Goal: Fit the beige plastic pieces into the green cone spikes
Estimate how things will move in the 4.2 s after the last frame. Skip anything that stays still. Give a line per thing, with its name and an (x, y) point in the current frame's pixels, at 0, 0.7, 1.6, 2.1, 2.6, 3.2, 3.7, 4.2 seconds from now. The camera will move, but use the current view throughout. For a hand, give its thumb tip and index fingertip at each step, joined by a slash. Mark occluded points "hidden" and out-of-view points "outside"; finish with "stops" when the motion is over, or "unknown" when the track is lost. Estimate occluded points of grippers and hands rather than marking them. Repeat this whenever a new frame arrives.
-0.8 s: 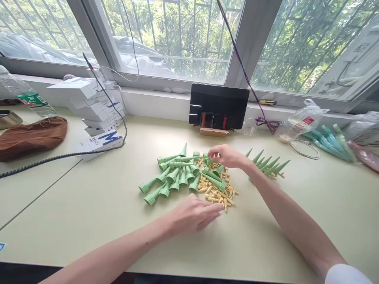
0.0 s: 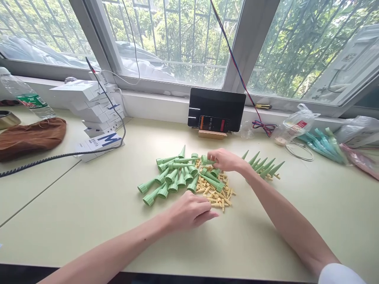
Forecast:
green cone spike: (207, 162) (197, 169) (203, 179) (199, 183) stops
left hand: (217, 213)/(202, 218) (199, 172)/(195, 166) (200, 174)/(201, 168) (198, 171)/(202, 167) (197, 171)/(202, 170) (197, 172)/(203, 170) stops
right hand: (217, 164)/(210, 162) (202, 176)/(202, 174) (228, 171)/(221, 173) (228, 171)/(223, 173) (226, 174)/(223, 175) (228, 174)/(225, 176) (231, 173)/(225, 175) (226, 176)/(225, 178)

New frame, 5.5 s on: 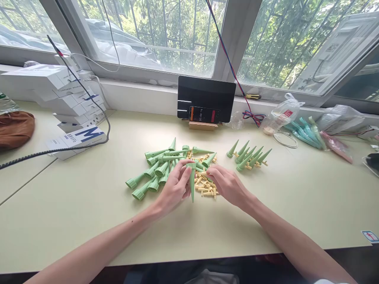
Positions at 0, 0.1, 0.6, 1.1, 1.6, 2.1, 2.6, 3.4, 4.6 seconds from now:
green cone spike: (192, 180) (193, 181) (194, 182) (195, 184) (196, 184) (198, 183) (197, 183) (198, 178) (202, 184)
left hand: (193, 168)/(196, 164) (194, 169)/(197, 165) (195, 172)/(199, 167) (197, 173)/(200, 169) (196, 175)/(199, 169) (198, 177)/(201, 168) (198, 175)/(200, 166) (198, 183)/(203, 173) (202, 187)/(208, 178)
right hand: (211, 175)/(206, 178) (211, 176)/(207, 179) (210, 178)/(206, 180) (212, 178)/(208, 181) (212, 177)/(209, 180) (212, 174)/(209, 177) (210, 178)/(203, 175) (210, 177)/(207, 178) (212, 180)/(219, 191)

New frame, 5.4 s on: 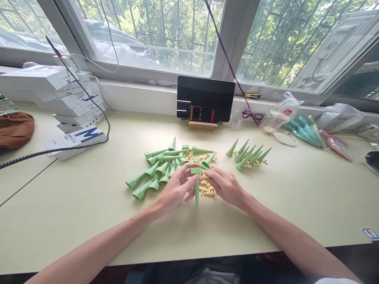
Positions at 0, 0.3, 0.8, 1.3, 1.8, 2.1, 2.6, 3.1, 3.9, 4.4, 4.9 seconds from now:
green cone spike: (197, 184) (199, 185) (200, 177) (202, 174) (205, 177) (200, 173) (200, 179) (207, 182) (198, 180) (202, 175) (199, 176)
left hand: (200, 175)/(202, 168) (202, 177)/(204, 170) (201, 179)/(201, 171) (199, 179)/(205, 168) (196, 180)/(207, 169) (197, 177)/(201, 167) (203, 178)/(202, 171) (203, 187)/(210, 177) (202, 175)/(199, 169) (203, 181)/(205, 172) (202, 176)/(201, 172)
right hand: (207, 179)/(203, 176) (209, 180)/(206, 182) (211, 180)/(209, 185) (209, 177)/(212, 188) (209, 176)/(216, 189) (210, 174)/(211, 185) (211, 178)/(212, 185) (211, 176)/(216, 191) (209, 177)/(206, 179) (209, 174)/(216, 187) (208, 175)/(212, 186)

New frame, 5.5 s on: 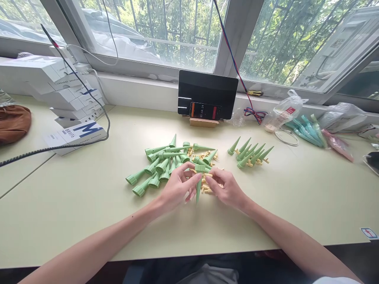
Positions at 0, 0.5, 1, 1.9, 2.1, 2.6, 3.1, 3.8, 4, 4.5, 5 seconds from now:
green cone spike: (199, 181) (199, 182) (200, 175) (200, 178) (200, 177) (201, 174) (201, 172) (201, 180) (201, 172) (200, 181) (202, 174)

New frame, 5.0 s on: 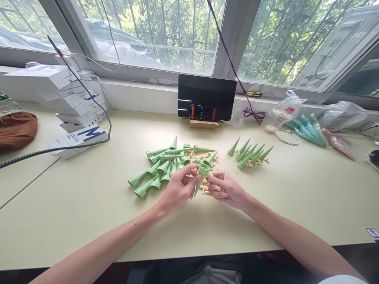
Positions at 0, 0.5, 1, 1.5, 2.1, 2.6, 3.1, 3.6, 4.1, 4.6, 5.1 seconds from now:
green cone spike: (202, 175) (201, 182) (201, 179) (201, 180) (201, 182) (200, 184) (201, 181) (210, 177) (217, 173) (206, 171) (209, 176)
left hand: (203, 175)/(202, 169) (203, 174)/(201, 176) (203, 175)/(202, 172) (204, 174)/(201, 180) (204, 174)/(206, 169) (204, 175)/(207, 180) (204, 175)/(206, 169) (199, 169)/(202, 170) (209, 185)/(208, 175) (208, 184)/(207, 177) (209, 186)/(209, 180)
right hand: (208, 176)/(213, 186) (207, 179)/(213, 187) (206, 178)/(212, 188) (205, 178)/(210, 188) (209, 176)/(209, 190) (211, 176)/(209, 189) (209, 177)/(210, 189) (218, 167)/(220, 178) (222, 163)/(231, 179) (215, 160)/(216, 169) (211, 170)/(214, 175)

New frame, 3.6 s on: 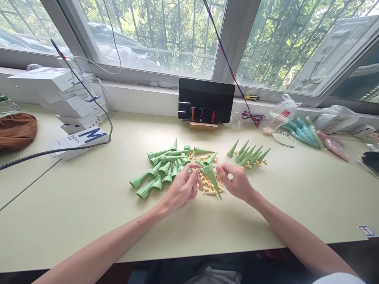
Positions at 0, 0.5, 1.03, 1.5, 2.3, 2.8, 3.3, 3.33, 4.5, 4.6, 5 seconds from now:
green cone spike: (211, 177) (218, 174) (206, 172) (210, 176) (197, 172) (196, 176) (196, 176) (196, 176) (194, 176) (195, 176) (194, 173)
left hand: (200, 169)/(203, 170) (210, 185)/(209, 176) (209, 184)/(208, 177) (210, 186)/(210, 181) (203, 178)/(195, 185) (202, 179)/(195, 160) (199, 177)/(199, 174) (199, 177)/(199, 177) (201, 179)/(202, 179) (203, 180)/(204, 178) (202, 181)/(204, 185)
right hand: (218, 167)/(221, 179) (222, 163)/(231, 179) (216, 161)/(216, 170) (212, 170)/(214, 175) (219, 164)/(218, 167) (221, 168)/(219, 171) (221, 175)/(221, 176) (221, 176)/(221, 176) (221, 170)/(218, 172) (218, 175)/(215, 175) (212, 183)/(207, 183)

